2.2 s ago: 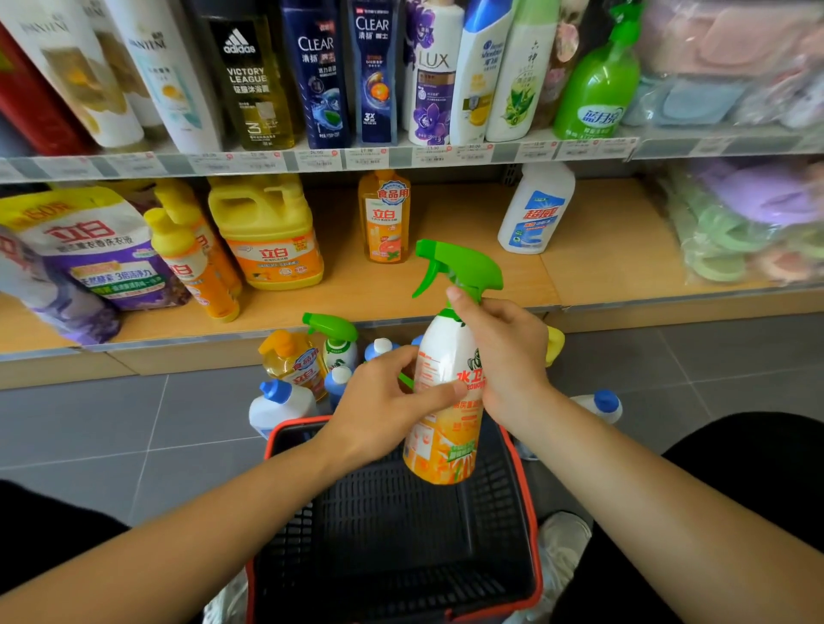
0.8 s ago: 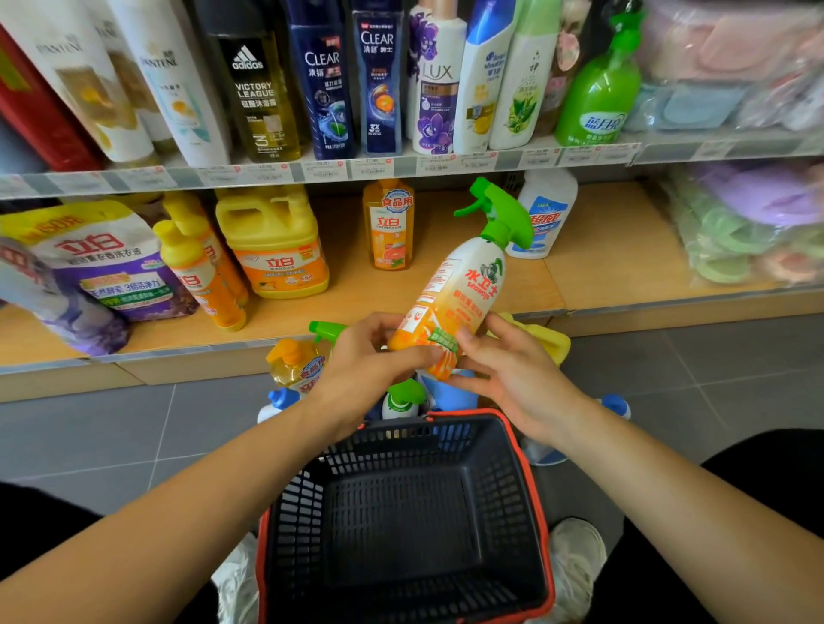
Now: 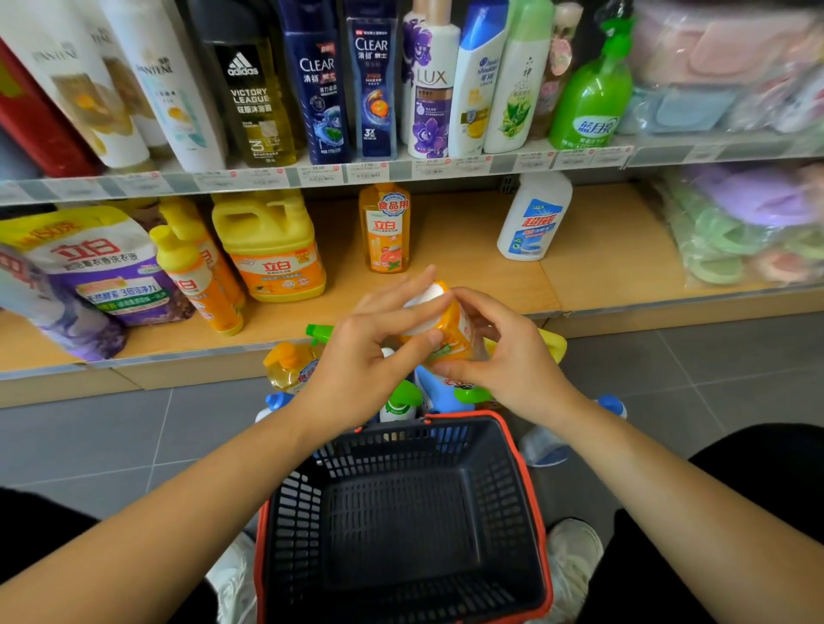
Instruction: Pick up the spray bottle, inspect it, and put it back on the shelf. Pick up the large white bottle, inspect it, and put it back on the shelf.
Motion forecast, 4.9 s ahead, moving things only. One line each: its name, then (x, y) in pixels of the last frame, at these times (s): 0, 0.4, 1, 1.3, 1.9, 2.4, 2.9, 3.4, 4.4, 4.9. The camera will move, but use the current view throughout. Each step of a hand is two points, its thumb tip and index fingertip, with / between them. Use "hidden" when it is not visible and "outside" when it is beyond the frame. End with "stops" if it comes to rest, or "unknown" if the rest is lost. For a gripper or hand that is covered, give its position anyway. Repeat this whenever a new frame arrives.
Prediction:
white and orange spray bottle with green trigger: (444, 337) (445, 334) (450, 343) (465, 311) (438, 318) (471, 271) (469, 254) (454, 250) stops
white toilet cleaner bottle with blue cap: (536, 216) (536, 216) (536, 216) (536, 216) (536, 216) (536, 216) (536, 216) (536, 216) (528, 248) (524, 251)
left hand: (437, 335)/(447, 290) (425, 320)/(417, 314) (405, 329)/(414, 301) (413, 392)/(400, 362) (400, 297)/(393, 284) (387, 298)/(382, 280) (443, 341)/(427, 330) (443, 342)/(423, 334) (443, 342)/(426, 346) (443, 289)/(441, 270)
right hand: (432, 365)/(443, 294) (430, 365)/(443, 296) (445, 354)/(454, 271) (483, 298)/(511, 241) (461, 348)/(469, 273) (451, 310)/(474, 256) (449, 277)/(477, 252) (525, 255)/(562, 237) (520, 265)/(541, 244) (522, 277)/(541, 239)

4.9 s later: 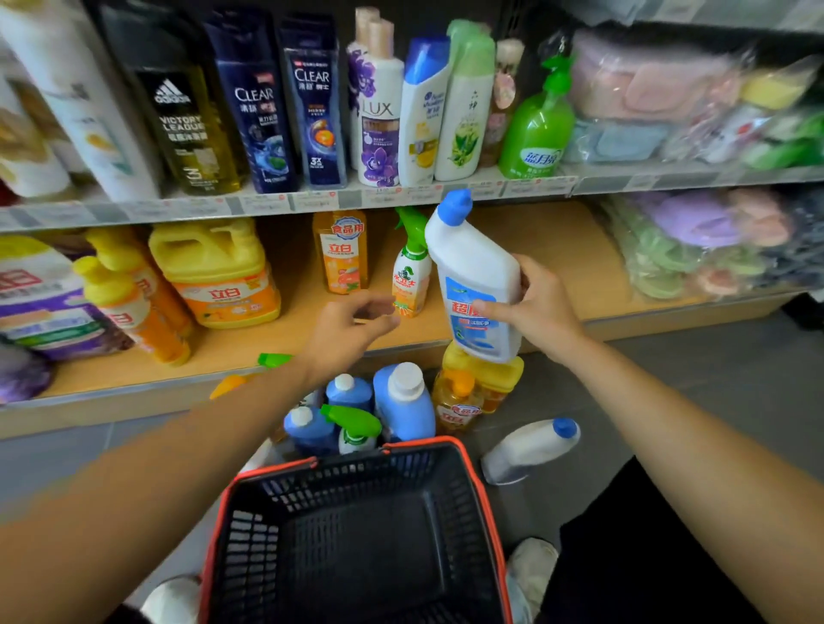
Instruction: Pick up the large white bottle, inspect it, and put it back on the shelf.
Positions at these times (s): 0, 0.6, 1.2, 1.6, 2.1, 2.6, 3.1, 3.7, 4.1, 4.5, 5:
white toilet cleaner bottle with blue cap: (474, 283) (388, 491) (383, 480) (384, 477) (377, 463) (367, 481) (368, 480) (370, 471) (369, 461) (363, 437) (341, 364)
left hand: (396, 320)/(394, 300) (385, 488)/(380, 432) (399, 472)/(378, 414) (399, 477)/(387, 409) (387, 458)/(393, 410) (386, 469)/(394, 428) (384, 464)/(390, 428) (390, 453)/(393, 421) (387, 444)/(392, 408) (376, 423)/(373, 390) (321, 329)/(328, 321)
right hand: (474, 307)/(492, 268) (369, 372)/(356, 383) (375, 420)/(370, 400) (389, 426)/(382, 399) (419, 395)/(400, 372) (411, 386)/(412, 373) (420, 394)/(406, 367) (415, 351)/(406, 341) (405, 373)/(391, 335) (411, 360)/(409, 328) (385, 446)/(391, 375)

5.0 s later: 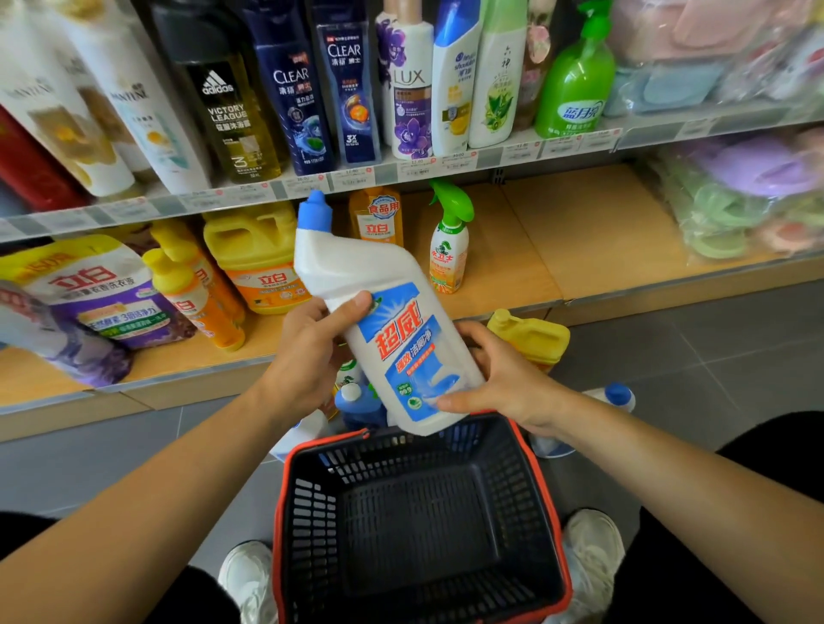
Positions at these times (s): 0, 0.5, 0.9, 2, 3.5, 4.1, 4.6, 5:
white toilet cleaner bottle with blue cap: (390, 328) (428, 316) (418, 340) (424, 331) (402, 288) (505, 225) (511, 243) (513, 246)
left hand: (368, 297)/(374, 292) (391, 317)/(362, 295) (420, 383)/(409, 310) (422, 375)/(402, 304) (359, 293)/(331, 286) (441, 313)/(442, 305) (444, 281)/(422, 259) (447, 275)/(437, 246)
right hand: (436, 408)/(437, 343) (462, 335)/(473, 274) (412, 361)/(407, 292) (445, 296)/(438, 284) (468, 305)/(464, 286) (529, 181)/(547, 159) (512, 219)/(516, 194) (512, 270)/(532, 251)

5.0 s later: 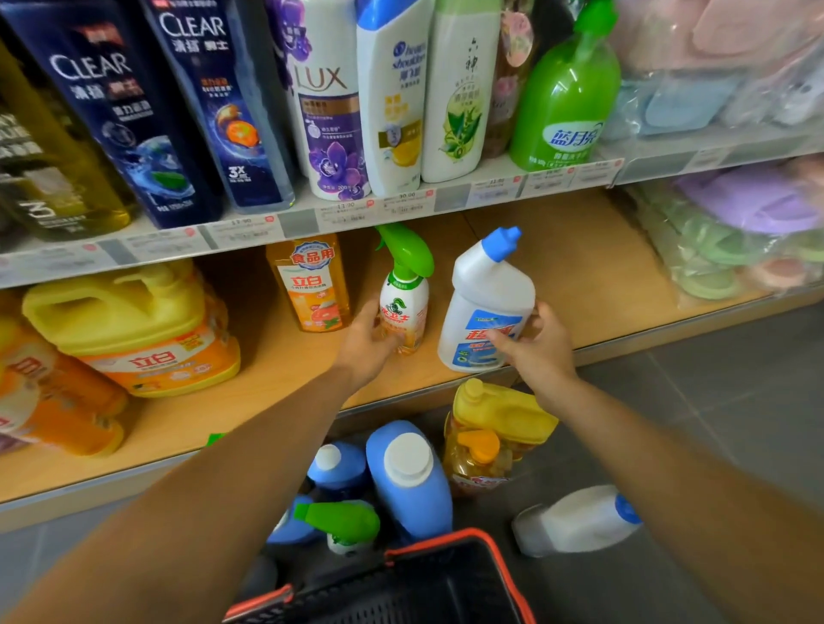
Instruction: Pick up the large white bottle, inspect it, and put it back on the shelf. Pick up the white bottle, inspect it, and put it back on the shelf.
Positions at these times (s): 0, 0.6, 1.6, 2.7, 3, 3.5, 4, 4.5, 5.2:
white and orange spray bottle with green trigger: (404, 300) (423, 292) (422, 253) stops
white toilet cleaner bottle with blue cap: (487, 309) (488, 276) (465, 239) stops
white toilet cleaner bottle with blue cap: (579, 521) (579, 521) (579, 521) (576, 528) (594, 525) (609, 425) (534, 339) (518, 283) (500, 261)
left hand: (403, 336)/(389, 298) (428, 330)/(397, 302) (436, 373)/(441, 353) (409, 478)/(424, 427) (413, 479)/(421, 420) (606, 522)/(536, 370) (547, 374)/(509, 312) (495, 309)/(481, 280) (476, 289)/(463, 274)
right hand: (486, 334)/(510, 307) (485, 311)/(506, 308) (492, 354)/(492, 339) (639, 547)/(600, 505) (623, 513)/(621, 509) (656, 320)/(670, 322) (546, 283)/(553, 256) (523, 233)/(529, 216) (508, 263)/(518, 251)

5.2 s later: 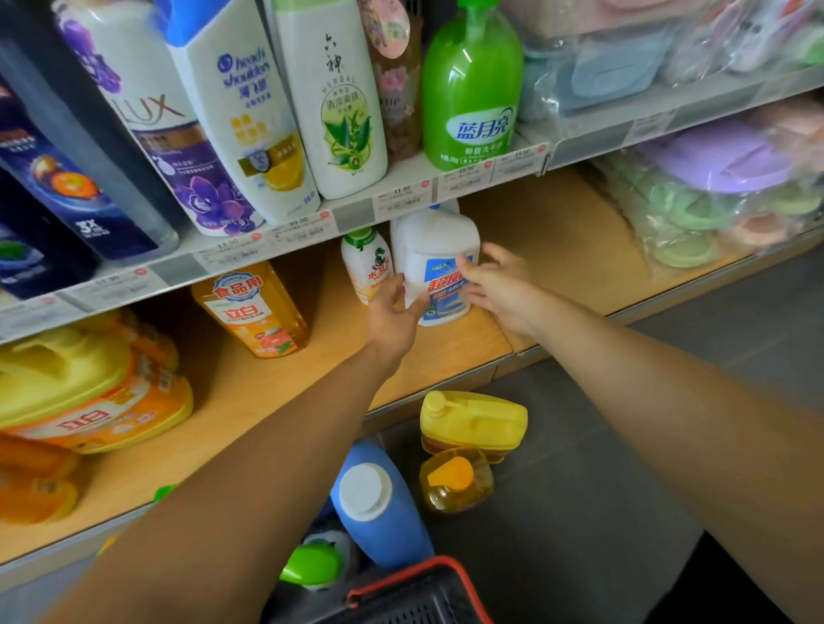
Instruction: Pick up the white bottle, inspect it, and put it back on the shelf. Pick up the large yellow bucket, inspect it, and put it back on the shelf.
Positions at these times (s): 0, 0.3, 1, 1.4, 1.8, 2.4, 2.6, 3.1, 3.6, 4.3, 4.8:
white toilet cleaner bottle with blue cap: (440, 266) (441, 263) (423, 265) stops
large yellow detergent jug: (472, 426) (472, 426) (468, 428) (423, 363) (311, 376) (319, 390) (323, 369) (344, 360) (256, 368) stops
white and orange spray bottle with green trigger: (228, 503) (228, 503) (228, 503) (228, 503) (228, 503) (221, 514) (198, 520) (123, 485) (163, 451) (373, 334) (376, 297)
left hand: (426, 295)/(413, 280) (418, 332)/(406, 300) (361, 509)/(374, 468) (340, 513)/(354, 471) (183, 520)/(187, 467) (207, 504)/(196, 478) (188, 491)/(179, 468) (100, 406)/(113, 377) (86, 374)/(107, 345) (262, 377)/(242, 321) (240, 363)/(226, 316)
right hand: (454, 265)/(467, 248) (448, 294)/(455, 258) (462, 423)/(485, 421) (402, 343)/(413, 334) (291, 359)/(299, 350) (294, 354)/(293, 342) (303, 350)/(303, 340) (333, 330)/(324, 321) (254, 439)/(240, 346) (382, 357)/(381, 311) (380, 312)/(402, 305)

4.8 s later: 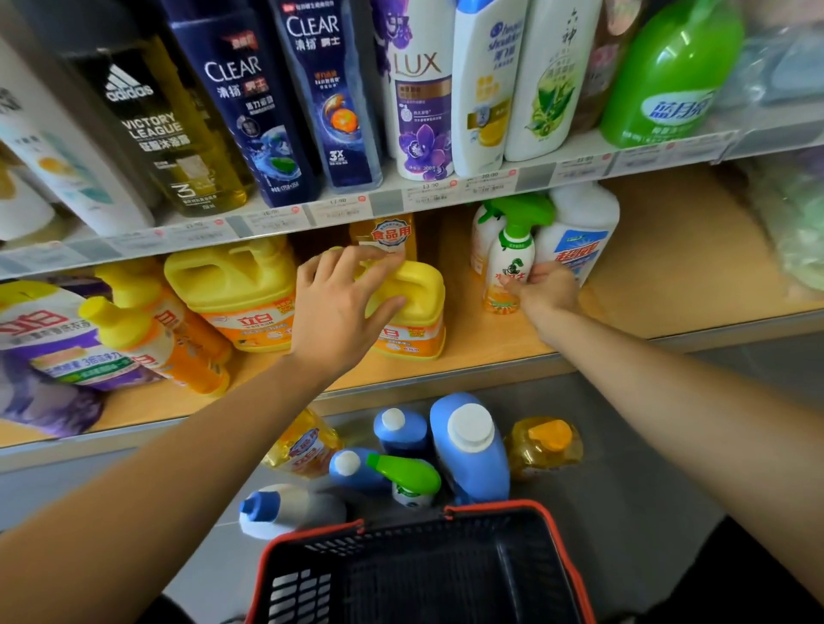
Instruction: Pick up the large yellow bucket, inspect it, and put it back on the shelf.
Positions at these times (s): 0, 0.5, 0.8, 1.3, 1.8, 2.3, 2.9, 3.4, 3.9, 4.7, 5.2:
large yellow detergent jug: (404, 309) (404, 309) (404, 309) (404, 309) (404, 309) (404, 309) (404, 309) (432, 306) (475, 277) stops
white and orange spray bottle with green trigger: (510, 261) (517, 225) stops
white and orange spray bottle with green trigger: (411, 482) (411, 482) (409, 481) (410, 457) (500, 299) (516, 293) (528, 272) stops
orange dish soap pump bottle: (303, 445) (303, 445) (303, 445) (293, 448) (297, 411) (331, 386) (307, 387) (299, 342) (307, 340) (337, 289) (338, 283)
orange dish soap pump bottle: (385, 237) (385, 237) (385, 237) (385, 237) (385, 237) (385, 237) (385, 237) (385, 237) (385, 237) (377, 247) (342, 229)
left hand: (400, 292)/(394, 251) (372, 373)/(380, 335) (323, 426)/(328, 394) (285, 428)/(288, 403) (295, 376)/(301, 341) (337, 331)/(341, 293) (307, 324)/(312, 296) (304, 292)/(306, 275) (305, 307)/(291, 252) (350, 310)/(315, 307) (294, 332)/(294, 320)
right hand: (501, 278)/(520, 277) (443, 419)/(439, 395) (407, 499)/(415, 454) (416, 442)/(412, 419) (517, 263)/(500, 233) (505, 293)/(534, 266) (436, 300)/(468, 272) (435, 318)/(463, 278) (392, 341)/(405, 303) (386, 249)/(390, 252) (341, 313)/(362, 263)

